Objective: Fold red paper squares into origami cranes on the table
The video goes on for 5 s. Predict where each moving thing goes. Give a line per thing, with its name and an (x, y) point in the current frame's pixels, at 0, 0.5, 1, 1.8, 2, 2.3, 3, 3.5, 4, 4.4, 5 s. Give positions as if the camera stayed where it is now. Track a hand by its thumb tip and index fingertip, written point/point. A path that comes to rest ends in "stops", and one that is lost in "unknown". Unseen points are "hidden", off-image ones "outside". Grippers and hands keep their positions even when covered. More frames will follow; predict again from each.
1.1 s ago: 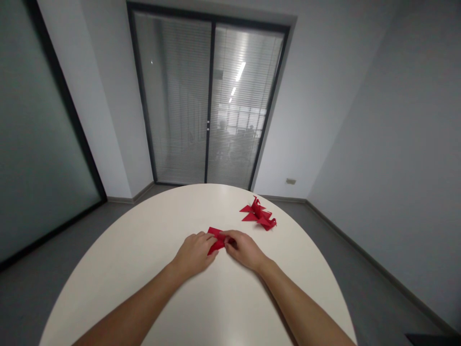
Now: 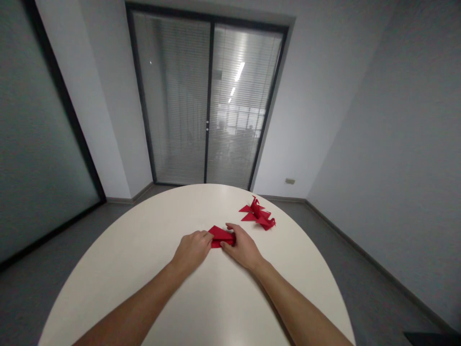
folded red paper square: (220, 237) (220, 236) (213, 240) (214, 242) (216, 242) (219, 248) (218, 246) (218, 243) stops
left hand: (209, 241)/(213, 241) (206, 237)/(212, 233) (202, 229)/(206, 224) (204, 234)/(212, 227) (213, 248)/(219, 234) (211, 256)/(224, 243) (210, 254)/(216, 236) (215, 255)/(219, 238) (217, 255)/(226, 237) (211, 250)/(213, 236) (214, 253)/(219, 240)
right hand: (224, 244)/(226, 225) (228, 238)/(226, 224) (229, 239)/(224, 219) (221, 251)/(210, 244) (220, 256)/(212, 236) (226, 243)/(218, 235) (223, 252)/(222, 233) (219, 251)/(218, 234) (221, 252)/(220, 232) (224, 249)/(225, 232) (223, 257)/(221, 234)

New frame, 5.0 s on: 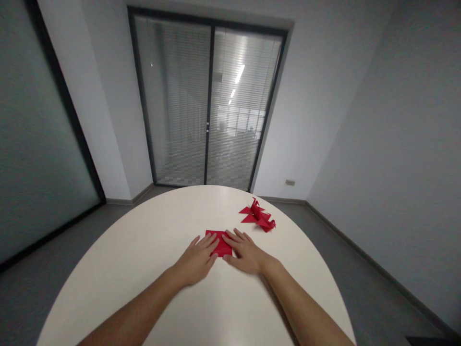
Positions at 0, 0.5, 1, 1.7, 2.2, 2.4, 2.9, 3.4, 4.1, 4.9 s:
left hand: (216, 255)/(221, 242) (215, 255)/(221, 245) (215, 254)/(220, 247) (215, 250)/(216, 255) (215, 246)/(220, 242) (213, 246)/(218, 245) (213, 249)/(221, 242) (217, 252)/(222, 248) (216, 253)/(218, 247) (217, 256)/(219, 245)
right hand: (224, 258)/(222, 235) (229, 257)/(223, 249) (234, 258)/(226, 249) (233, 254)/(227, 251) (231, 245)/(226, 244) (231, 244)/(224, 236) (231, 241)/(225, 238) (230, 244)/(225, 244) (219, 260)/(219, 237) (222, 259)/(216, 248)

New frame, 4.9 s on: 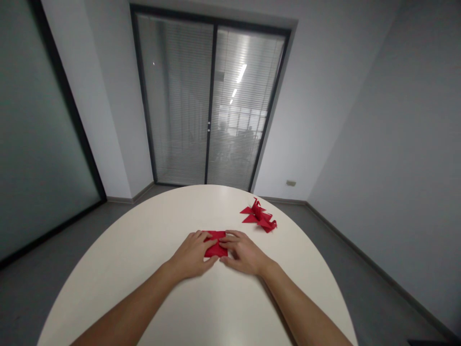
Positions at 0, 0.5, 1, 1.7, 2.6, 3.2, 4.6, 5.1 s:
left hand: (217, 256)/(219, 245) (216, 263)/(220, 244) (214, 261)/(218, 246) (216, 245)/(212, 250) (211, 244)/(217, 239) (212, 246)/(218, 245) (210, 248)/(219, 248) (220, 251)/(221, 250)
right hand: (223, 260)/(216, 248) (225, 258)/(218, 241) (225, 257)/(220, 249) (225, 250)/(222, 251) (228, 244)/(220, 240) (227, 249)/(216, 245) (229, 260)/(229, 265) (228, 253)/(219, 238)

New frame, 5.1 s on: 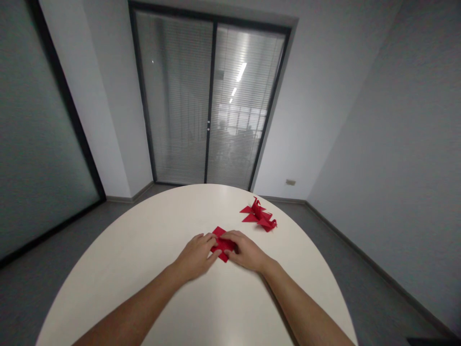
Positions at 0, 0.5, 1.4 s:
left hand: (219, 251)/(220, 250) (219, 256)/(222, 244) (221, 257)/(222, 229)

